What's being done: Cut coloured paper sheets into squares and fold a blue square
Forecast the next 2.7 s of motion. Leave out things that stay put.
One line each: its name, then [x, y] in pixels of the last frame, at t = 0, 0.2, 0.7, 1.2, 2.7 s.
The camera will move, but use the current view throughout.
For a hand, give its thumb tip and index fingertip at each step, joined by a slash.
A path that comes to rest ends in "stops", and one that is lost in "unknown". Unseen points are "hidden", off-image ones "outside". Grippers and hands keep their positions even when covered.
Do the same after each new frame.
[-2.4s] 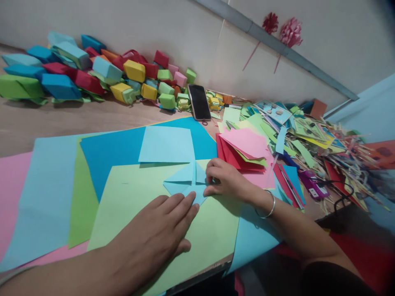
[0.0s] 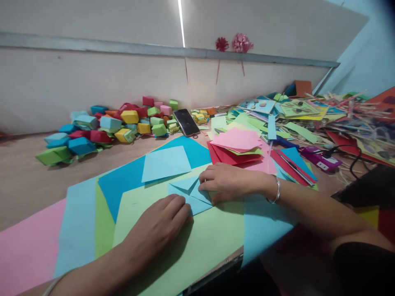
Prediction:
folded light blue paper square: [191, 194] [191, 193] [191, 191] [191, 193] [170, 185]
left hand: [187, 212]/[184, 223] [179, 211]/[181, 221] [178, 198]/[183, 198] [181, 195]/[184, 193] [175, 174]/[175, 174]
right hand: [211, 202]/[204, 195] [211, 213]/[201, 195] [202, 193]/[201, 195] [200, 193]/[201, 194] [187, 192]/[179, 190]

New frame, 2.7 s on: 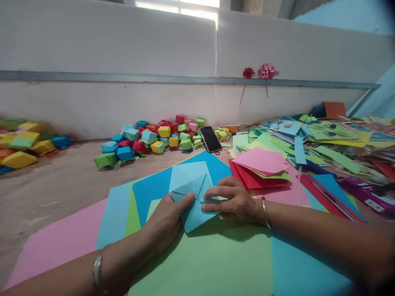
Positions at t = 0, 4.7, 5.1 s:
folded light blue paper square: [196, 201] [206, 183] [203, 182]
left hand: [202, 192]/[200, 190] [187, 156]/[181, 158] [209, 187]/[194, 173]
right hand: [211, 212]/[203, 208] [214, 183]/[222, 183] [213, 185]/[221, 186]

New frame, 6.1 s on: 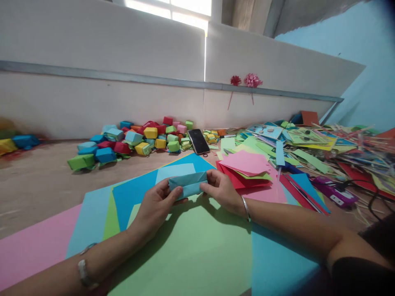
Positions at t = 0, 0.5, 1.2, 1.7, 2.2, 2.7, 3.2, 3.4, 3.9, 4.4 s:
folded light blue paper square: [188, 184] [190, 186] [190, 190] [188, 186] [181, 188] [191, 199] [198, 203] [197, 200] [191, 211] [193, 206]
left hand: [188, 187]/[184, 182] [190, 188]/[186, 189] [185, 189]/[184, 182] [183, 199]/[198, 180] [187, 192]/[191, 179] [189, 206]/[199, 187] [196, 213]/[205, 201] [193, 205]/[202, 206] [200, 218]/[190, 210] [192, 208]/[188, 216]
right hand: [198, 186]/[201, 180] [199, 188]/[203, 183] [201, 188]/[193, 183] [201, 191]/[197, 186] [202, 193]/[192, 190] [196, 202]/[193, 200] [207, 185]/[209, 191] [207, 184]/[209, 189] [202, 206]/[200, 211] [195, 209]/[196, 207]

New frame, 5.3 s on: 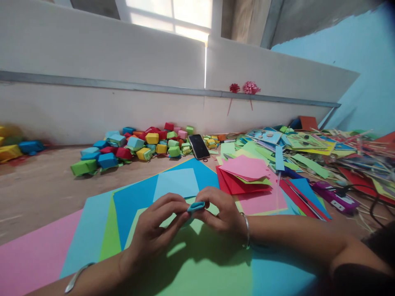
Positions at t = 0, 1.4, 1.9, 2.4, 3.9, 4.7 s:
slim silver pen-like tool: [305, 201] [305, 201] [305, 201] hidden [226, 212] [229, 214]
left hand: [185, 209]/[190, 213] [183, 211]/[183, 219] unknown
right hand: [194, 213]/[194, 210] [187, 217]/[188, 211] [276, 161]/[272, 166] [306, 181]/[314, 197] [233, 219]/[225, 204] [226, 219]/[220, 206]

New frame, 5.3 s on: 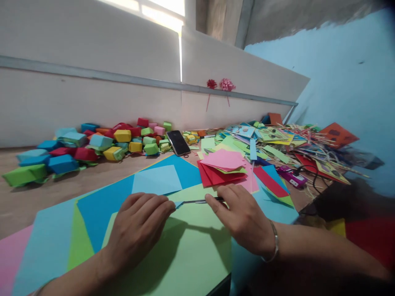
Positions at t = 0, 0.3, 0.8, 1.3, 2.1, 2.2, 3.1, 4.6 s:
folded light blue paper square: [177, 205] [178, 204] [169, 201] [172, 210] [170, 215] [171, 212] [179, 165] [178, 198]
slim silver pen-like tool: [209, 201] [254, 182] [256, 184] stops
left hand: [169, 205]/[174, 208] [169, 206]/[173, 208] [161, 195]/[161, 202] [169, 195]/[165, 201] [177, 194]/[171, 199] [177, 198]/[172, 200] [163, 185]/[151, 190] [177, 208]/[187, 198]
right hand: [214, 201]/[208, 196] [260, 179]/[252, 183] [172, 196]/[169, 192] [175, 194]/[178, 198] [176, 193]/[183, 198] [176, 191]/[183, 196] [196, 175]/[195, 183] [182, 198]/[186, 200]

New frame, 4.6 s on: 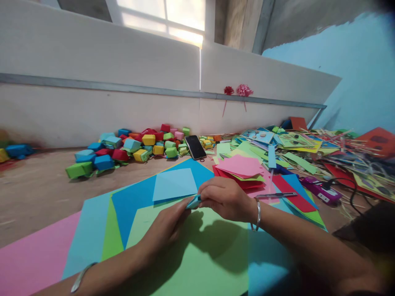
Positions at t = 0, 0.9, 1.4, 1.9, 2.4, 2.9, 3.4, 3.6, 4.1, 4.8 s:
folded light blue paper square: [194, 202] [197, 206] [195, 205] [195, 206] [198, 198] [198, 209] [196, 214] [195, 214] [199, 208] [195, 211]
left hand: [193, 212]/[202, 203] [192, 223]/[206, 206] [189, 218]/[204, 199] [190, 217]/[203, 200] [191, 203]/[193, 205] [189, 207]/[193, 210] [184, 212]/[191, 216] [185, 217]/[188, 223] unknown
right hand: [198, 202]/[202, 205] [195, 201]/[203, 205] [196, 202]/[199, 200] [198, 201]/[198, 201] [205, 190]/[201, 183] [203, 202]/[200, 206] [199, 208]/[200, 207] [199, 205]/[200, 210] [211, 207]/[214, 212] [287, 199]/[276, 197]

